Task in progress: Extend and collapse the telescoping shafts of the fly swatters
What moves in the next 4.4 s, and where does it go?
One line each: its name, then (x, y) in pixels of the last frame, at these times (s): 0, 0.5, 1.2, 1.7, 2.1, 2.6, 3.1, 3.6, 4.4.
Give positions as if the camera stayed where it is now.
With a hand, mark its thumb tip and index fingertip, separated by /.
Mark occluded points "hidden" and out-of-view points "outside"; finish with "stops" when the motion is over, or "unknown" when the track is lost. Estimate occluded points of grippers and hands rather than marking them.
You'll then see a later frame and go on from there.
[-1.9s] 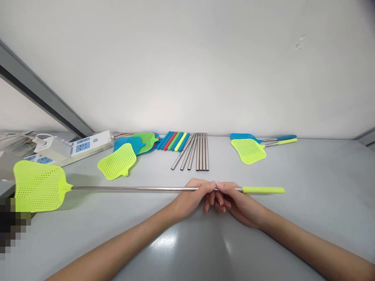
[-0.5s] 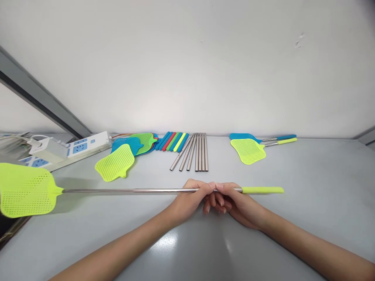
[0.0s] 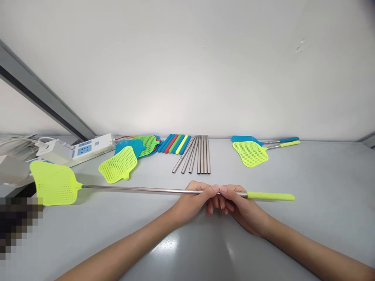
lime green telescoping fly swatter: (159, 190) (158, 190) (158, 191) (154, 186) (152, 181) (152, 175) (154, 172) (154, 176) (150, 181)
left hand: (219, 186)/(219, 209) (218, 184)/(219, 210) (218, 187)/(212, 210) (217, 182)/(201, 196) (216, 180)/(198, 191) (211, 174)/(194, 185) (205, 171)/(188, 183) (197, 171)/(183, 186) (199, 174)/(188, 194)
right hand: (221, 187)/(227, 208) (221, 187)/(229, 210) (221, 187)/(233, 209) (222, 184)/(239, 195) (223, 181)/(240, 192) (226, 176)/(242, 188) (228, 174)/(243, 185) (227, 176)/(240, 186) (229, 174)/(239, 196)

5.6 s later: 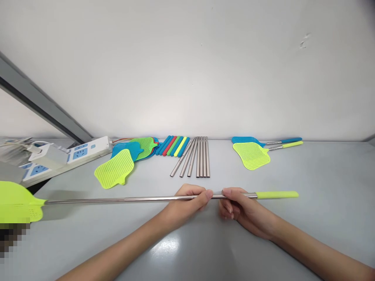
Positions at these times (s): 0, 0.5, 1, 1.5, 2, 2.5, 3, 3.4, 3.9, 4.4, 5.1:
lime green telescoping fly swatter: (148, 199) (147, 200) (148, 200) (147, 199) (148, 199) (146, 200) (147, 199) (147, 200) (145, 201) (151, 201) (148, 191)
left hand: (213, 194)/(199, 212) (216, 195)/(208, 221) (215, 198)/(200, 213) (214, 197)/(200, 214) (215, 197)/(201, 216) (213, 197)/(202, 218) (215, 196)/(208, 220) (215, 195)/(215, 218) (216, 193)/(219, 223) (216, 195)/(216, 222) (215, 189)/(203, 206)
right hand: (225, 189)/(233, 214) (220, 195)/(232, 216) (220, 196)/(235, 213) (221, 194)/(235, 213) (223, 193)/(234, 214) (222, 191)/(234, 214) (223, 191)/(235, 214) (224, 190)/(233, 216) (225, 187)/(226, 225) (224, 189)/(226, 228) (224, 190)/(240, 208)

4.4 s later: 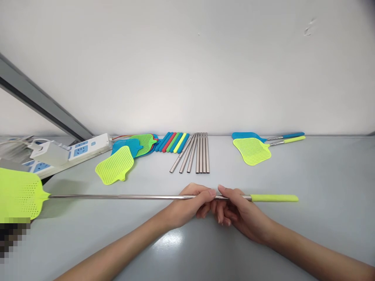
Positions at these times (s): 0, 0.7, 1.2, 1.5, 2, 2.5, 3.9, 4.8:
lime green telescoping fly swatter: (149, 197) (146, 187) (146, 183) (148, 181) (150, 175) (150, 170) (147, 171) (146, 174)
left hand: (215, 191)/(215, 218) (214, 185)/(202, 201) (211, 182)/(199, 197) (208, 178)/(195, 193) (203, 174)/(189, 187) (193, 170)/(177, 183) (190, 172)/(175, 185) (194, 173)/(178, 188)
right hand: (222, 185)/(224, 223) (223, 186)/(238, 204) (225, 187)/(240, 197) (227, 184)/(244, 192) (230, 179)/(247, 188) (231, 176)/(247, 185) (230, 172)/(240, 189) (233, 170)/(243, 189)

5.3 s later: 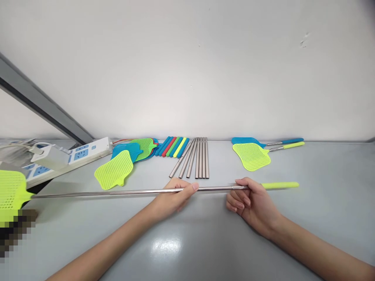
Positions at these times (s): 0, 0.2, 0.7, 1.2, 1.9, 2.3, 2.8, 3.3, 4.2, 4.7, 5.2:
lime green telescoping fly swatter: (148, 191) (149, 191) (147, 186) (142, 187) (143, 193) (143, 195) (148, 193) (153, 197) (152, 193) (153, 192) (155, 188)
left hand: (197, 185)/(181, 206) (196, 184)/(181, 206) (191, 180)/(176, 198) (196, 184)/(181, 204) (206, 194)/(189, 203) (208, 187)/(203, 208) (209, 187)/(198, 205) (209, 188)/(196, 204) (202, 188)/(187, 201) (198, 187)/(182, 200) (193, 184)/(177, 196)
right hand: (237, 181)/(254, 204) (236, 181)/(253, 204) (233, 179)/(244, 203) (227, 179)/(237, 201) (219, 185)/(223, 213) (218, 183)/(223, 210) (218, 187)/(230, 206) (222, 187)/(239, 200) (228, 186)/(246, 198) (231, 185)/(250, 198) (235, 182)/(252, 192)

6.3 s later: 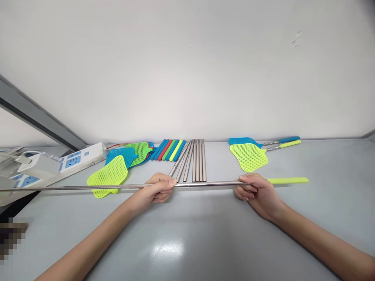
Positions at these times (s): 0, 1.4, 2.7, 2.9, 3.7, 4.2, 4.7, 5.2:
lime green telescoping fly swatter: (152, 185) (152, 191) (155, 195) (156, 194) (154, 194) (160, 201) (164, 197) (188, 180)
left hand: (176, 183)/(159, 194) (186, 184)/(170, 201) (193, 186)/(178, 203) (194, 185)/(179, 203) (194, 185)/(179, 202) (207, 191)/(194, 213) (206, 189)/(204, 201) (189, 179)/(198, 178)
right hand: (241, 178)/(260, 190) (240, 173)/(255, 194) (237, 174)/(248, 197) (237, 174)/(248, 198) (239, 174)/(249, 198) (229, 188)/(238, 209) (236, 183)/(248, 203) (248, 172)/(256, 193)

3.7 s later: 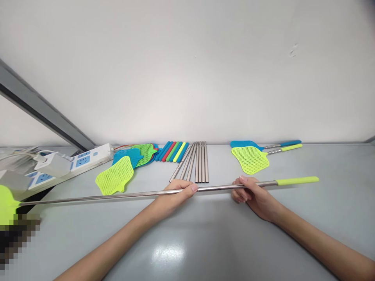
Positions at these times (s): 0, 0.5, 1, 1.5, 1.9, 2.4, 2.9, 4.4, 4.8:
lime green telescoping fly swatter: (160, 193) (166, 199) (170, 196) (192, 181) (186, 191) (190, 186) (193, 192) (204, 183) (214, 192)
left hand: (198, 186)/(184, 202) (210, 191)/(198, 212) (209, 189)/(207, 201) (193, 180)/(202, 179) (204, 187)/(214, 199) (191, 182)/(205, 193) (196, 186)/(214, 197) (189, 181)/(195, 184) (204, 192)/(213, 191)
right hand: (241, 176)/(251, 200) (231, 190)/(240, 210) (238, 185)/(249, 205) (250, 175)/(257, 194) (232, 184)/(223, 187) (235, 181)/(224, 184) (231, 188)/(220, 186) (238, 175)/(232, 181) (232, 185)/(227, 198)

